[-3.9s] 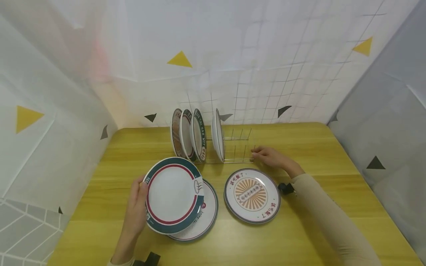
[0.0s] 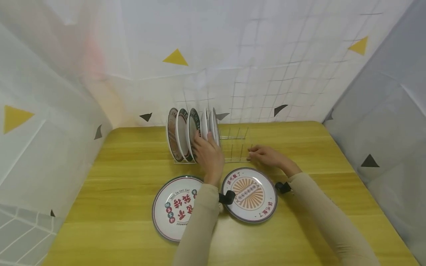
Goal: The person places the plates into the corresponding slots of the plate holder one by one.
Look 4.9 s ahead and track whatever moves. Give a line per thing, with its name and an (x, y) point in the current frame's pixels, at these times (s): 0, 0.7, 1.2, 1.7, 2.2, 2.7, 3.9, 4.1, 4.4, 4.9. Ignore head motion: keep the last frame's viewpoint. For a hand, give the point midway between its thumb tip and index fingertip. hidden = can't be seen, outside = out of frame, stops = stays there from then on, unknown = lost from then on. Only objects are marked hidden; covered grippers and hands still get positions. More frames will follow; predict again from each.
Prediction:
white plate with red characters and colored circles: (183, 208) (183, 208) (183, 208) (183, 208) (183, 208) (184, 209) (181, 197) (183, 196) (186, 197) (193, 192)
left hand: (206, 131) (206, 133) (212, 134) (197, 139) (171, 171) (168, 194) (166, 175) (167, 173) (171, 175) (173, 172)

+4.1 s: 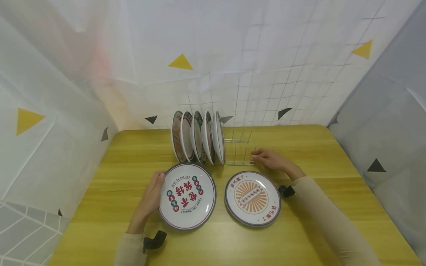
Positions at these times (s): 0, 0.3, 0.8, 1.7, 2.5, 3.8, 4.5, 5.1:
white plate with red characters and colored circles: (186, 197) (189, 198) (196, 193) (221, 136) (230, 127) (230, 129) stops
left hand: (171, 174) (175, 177) (177, 173) (212, 121) (237, 119) (235, 128) (243, 126) (247, 174)

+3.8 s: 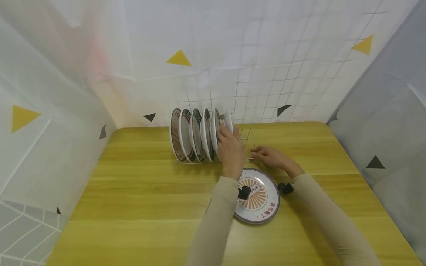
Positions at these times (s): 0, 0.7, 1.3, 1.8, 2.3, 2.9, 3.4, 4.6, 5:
small plate with orange sunburst: (253, 194) (253, 194) (253, 194) (253, 194) (246, 193) (241, 188) (244, 177) (232, 125) (234, 123)
left hand: (234, 125) (242, 124) (246, 172) (235, 182) (231, 185) (229, 170) (235, 161) (234, 120) (239, 119)

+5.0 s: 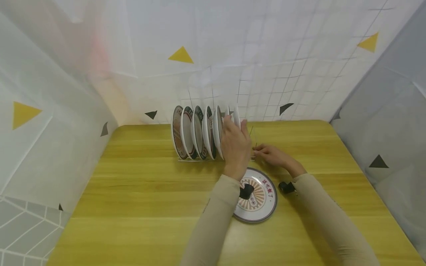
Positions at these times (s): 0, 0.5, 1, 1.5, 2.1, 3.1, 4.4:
left hand: (242, 117) (250, 117) (250, 123) (250, 125) (250, 127) (255, 128) (230, 185)

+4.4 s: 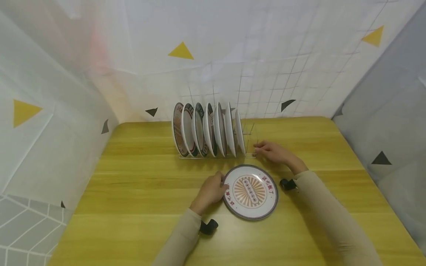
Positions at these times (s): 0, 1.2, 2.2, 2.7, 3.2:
small plate with orange sunburst: (250, 192) (229, 188) (242, 140) (244, 127) (248, 125)
left hand: (231, 183) (221, 164) (235, 123) (241, 116) (247, 120)

